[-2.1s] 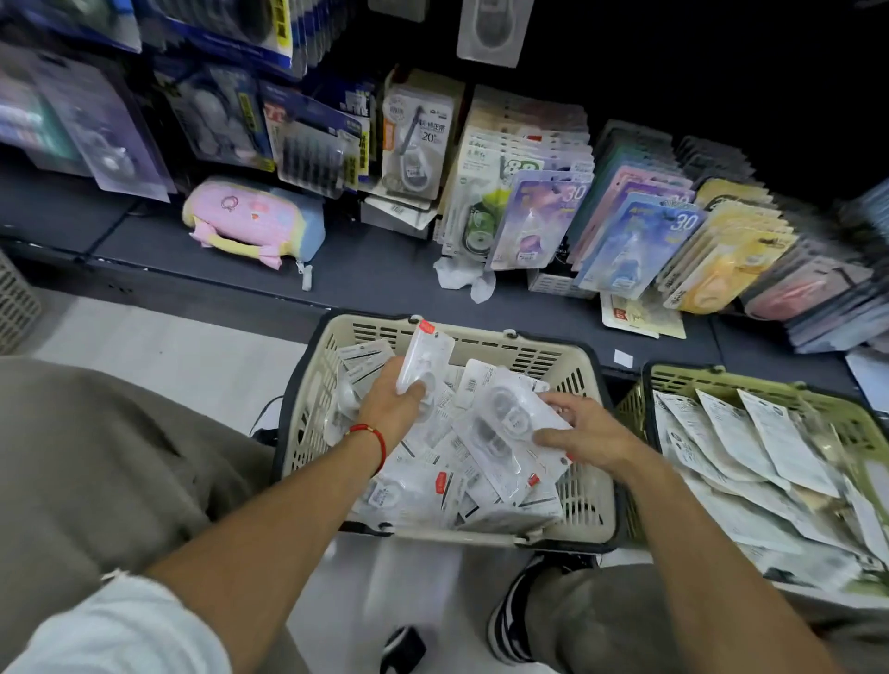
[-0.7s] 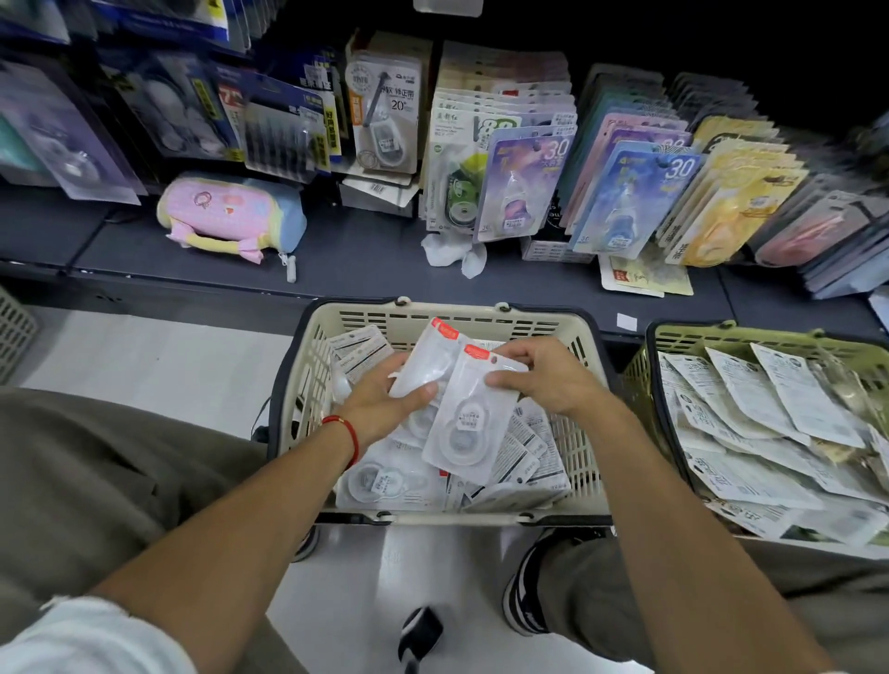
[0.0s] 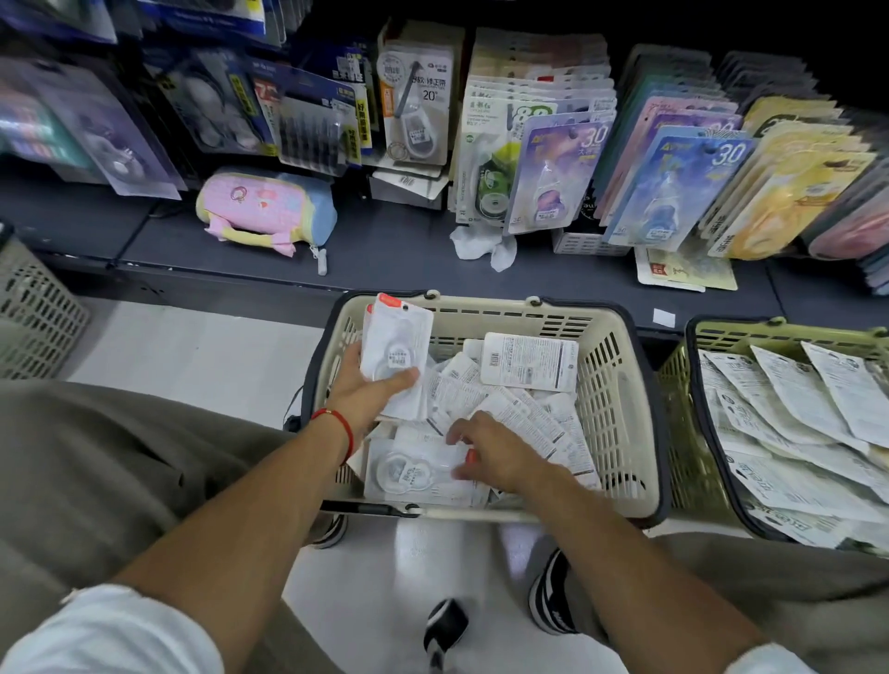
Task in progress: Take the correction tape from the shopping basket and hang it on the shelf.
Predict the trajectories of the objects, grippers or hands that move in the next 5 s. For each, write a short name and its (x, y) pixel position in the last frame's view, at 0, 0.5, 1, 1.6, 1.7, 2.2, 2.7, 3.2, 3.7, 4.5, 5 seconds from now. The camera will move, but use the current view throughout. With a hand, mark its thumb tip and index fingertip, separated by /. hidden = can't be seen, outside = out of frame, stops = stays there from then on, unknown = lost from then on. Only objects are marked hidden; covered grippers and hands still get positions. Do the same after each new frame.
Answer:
white correction tape pack: (397, 357) (423, 365) hidden hidden hidden hidden hidden hidden hidden hidden hidden
white correction tape pack: (417, 471) (475, 416) (432, 393) (443, 346) (460, 339) (480, 294) (505, 98) (430, 13) outside outside outside
white correction tape pack: hidden hidden hidden (500, 370) (526, 336) (602, 249) (554, 160) (496, 60) outside outside outside
left hand: (418, 372)/(386, 345) (420, 389)/(407, 341) (434, 400)/(420, 368) (442, 372)/(414, 310) (459, 364)/(431, 303) (479, 303)/(484, 291) (548, 91)/(521, 117) (496, 69)/(484, 60) (376, 10)/outside outside outside
right hand: (457, 469)/(452, 446) (495, 388)/(493, 374) (484, 339)/(487, 340) (512, 355)/(504, 360) (537, 308)/(524, 325) (593, 183)/(593, 221) (588, 125)/(553, 146) (514, 78)/(508, 66) outside outside (455, 3)/(465, 3)

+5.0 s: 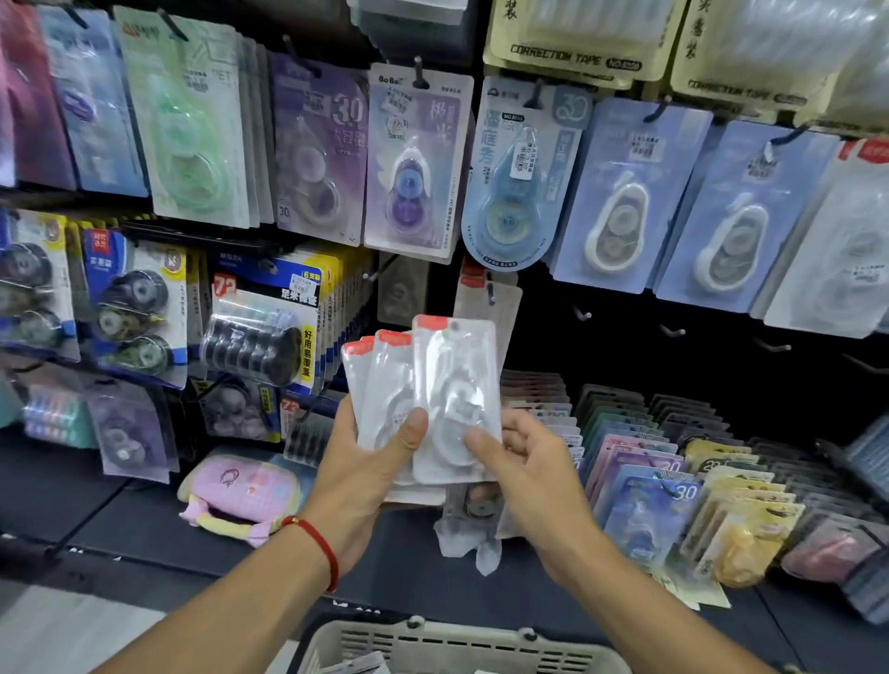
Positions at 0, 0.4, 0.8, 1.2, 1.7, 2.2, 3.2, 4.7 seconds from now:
white correction tape pack: hidden hidden hidden hidden hidden hidden (394, 409) (491, 363)
white correction tape pack: hidden hidden hidden (380, 382) (386, 410) (380, 406) (489, 369) hidden
white correction tape pack: hidden (375, 409) (384, 410) (431, 430) (497, 368) (492, 364) hidden hidden
white correction tape pack: (457, 399) (495, 366) (486, 342) (486, 342) hidden hidden hidden hidden
left hand: (433, 412)/(398, 381) (391, 400)/(355, 371) (389, 422)/(363, 375) (440, 444)/(399, 389) (400, 415)/(377, 391) (386, 404)/(378, 392) (390, 418)/(393, 403) (489, 463)/(462, 376)
right hand: (469, 425)/(475, 418) (503, 391)/(509, 386) (499, 422)/(509, 412) (439, 454)/(448, 441) (506, 380)/(512, 371) (507, 364)/(513, 356) (500, 385)/(505, 377) (512, 373)/(504, 380)

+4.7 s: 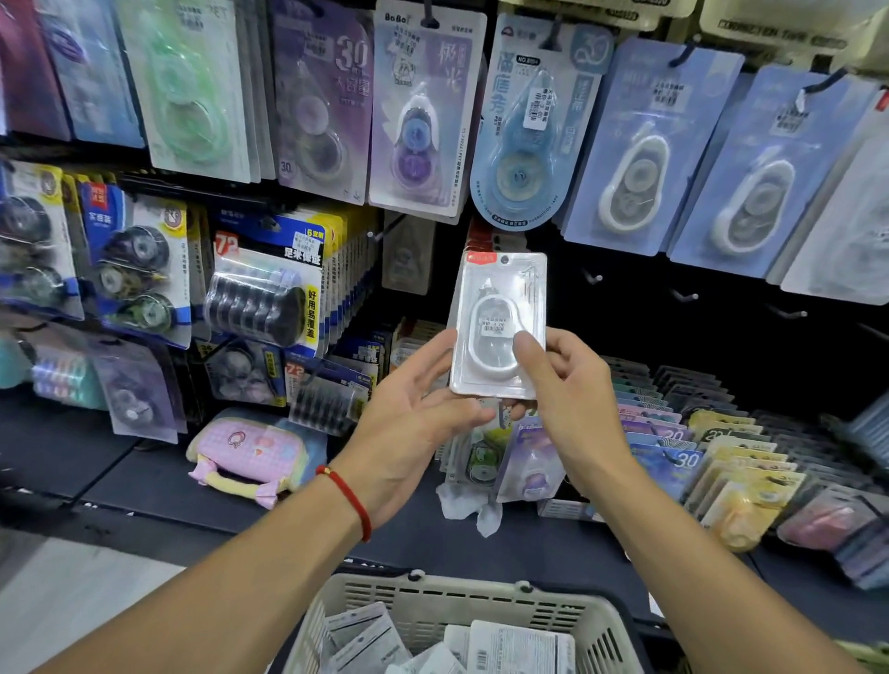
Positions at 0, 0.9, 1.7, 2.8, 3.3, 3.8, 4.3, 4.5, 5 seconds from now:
white correction tape pack: (499, 324) (492, 304) (482, 295) stops
white correction tape pack: hidden hidden hidden outside outside (360, 660) (400, 667) (377, 649) (353, 634)
white correction tape pack: hidden hidden hidden hidden outside (383, 664) outside (395, 660) (371, 645)
white correction tape pack: hidden hidden hidden hidden hidden outside outside (416, 671) (389, 657)
left hand: (495, 420)/(468, 336) (422, 417)/(434, 353) (352, 664)/(380, 639) outside/(342, 641) outside/(410, 649) outside/(374, 640) outside/(413, 650) outside/(388, 649) outside/(364, 639)
right hand: (520, 334)/(511, 341) (461, 362)/(466, 308) outside outside (423, 663)/(406, 669) outside (469, 651)/(461, 661) (466, 644)/outside outside

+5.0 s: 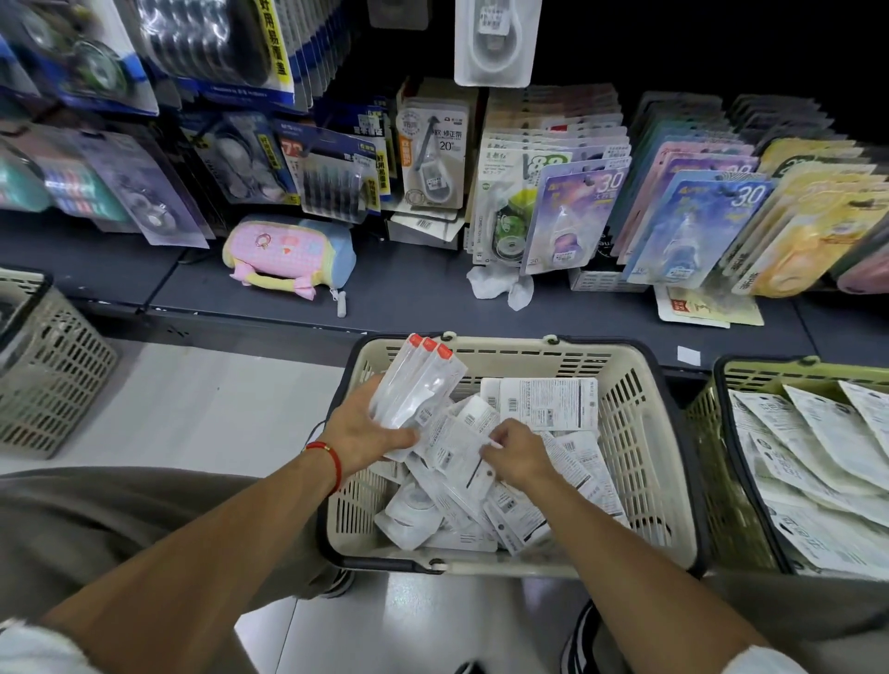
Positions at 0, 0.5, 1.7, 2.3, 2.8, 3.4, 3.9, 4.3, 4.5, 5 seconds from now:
white correction tape pack: (394, 375) (412, 301) (307, 13) outside (294, 3) (298, 8) (302, 13) (371, 72) (383, 74) (369, 72)
white correction tape pack: (411, 382) (433, 307) (372, 93) (328, 73) (353, 85) (396, 114) (405, 114) (463, 97) (515, 47) (507, 34)
white correction tape pack: (428, 391) (453, 311) outside outside outside outside outside outside hidden hidden
white correction tape pack: (463, 454) (488, 330) (511, 24) outside outside hidden hidden hidden hidden hidden
left hand: (425, 434)/(406, 380) (450, 367)/(434, 299) (433, 86)/(396, 46) (385, 74)/(342, 18) (418, 78)/(392, 50) (386, 79)/(374, 51) (393, 76)/(390, 58) (397, 76)/(410, 65) (393, 89)/(402, 76) (383, 94)/(386, 74)
right hand: (485, 449)/(492, 442) (525, 292)/(518, 301) (515, 21)/(542, 3) outside (423, 59)/(431, 88) (513, 6)/outside (468, 64)/(477, 60) (487, 44)/(480, 61) outside/(526, 14) (507, 100)/(508, 30)

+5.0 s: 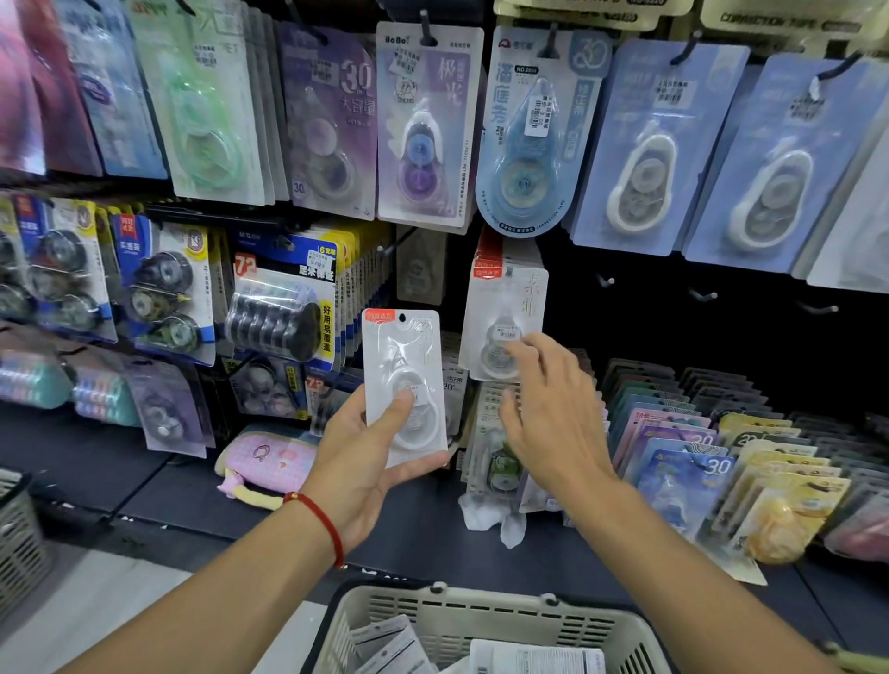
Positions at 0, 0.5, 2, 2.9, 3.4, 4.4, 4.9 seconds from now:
white correction tape pack: (404, 385) (434, 382) (577, 310) stops
white correction tape pack: hidden hidden hidden outside outside outside (404, 659)
left hand: (411, 393)/(414, 373) (432, 390)/(439, 367) outside outside outside outside outside/(422, 661)
right hand: (508, 393)/(509, 347) (476, 373)/(470, 386) outside outside outside outside outside

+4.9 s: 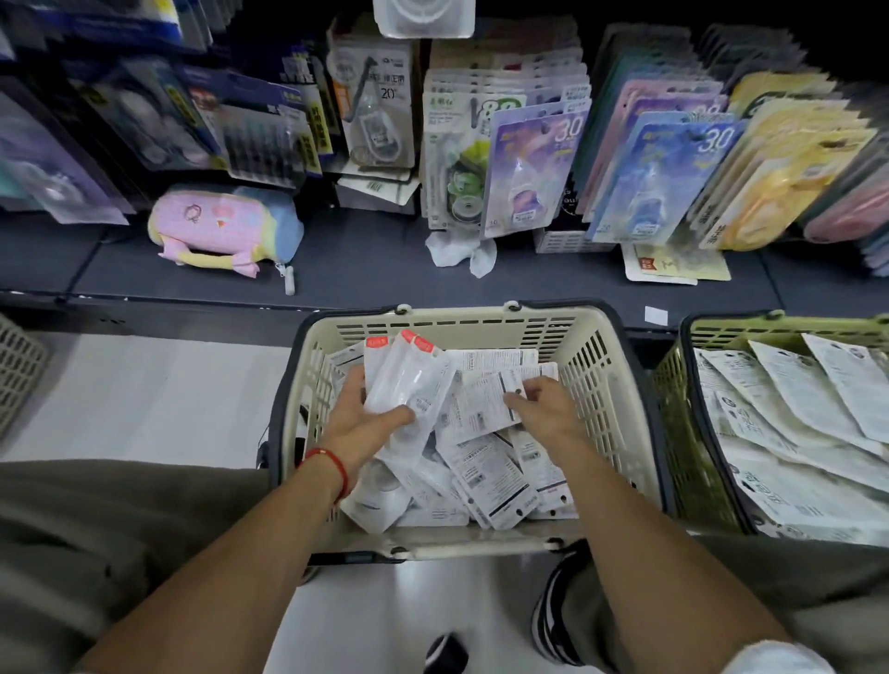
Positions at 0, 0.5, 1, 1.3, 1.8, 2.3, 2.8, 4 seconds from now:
white correction tape pack: (489, 403) (501, 361) (556, 134) outside outside outside stops
white correction tape pack: (420, 393) (458, 345) (468, 124) outside (387, 1) outside outside outside
white correction tape pack: (394, 375) hidden hidden hidden hidden hidden outside outside
white correction tape pack: (375, 364) (419, 328) (420, 99) outside outside outside outside outside
left hand: (414, 413)/(393, 364) (485, 385)/(448, 318) (515, 132)/(479, 89) (510, 11)/outside (412, 10)/outside outside outside (449, 45)/outside
right hand: (507, 397)/(517, 391) (507, 321)/(512, 290) (551, 47)/(595, 118) outside outside outside outside (461, 24)/(459, 30)

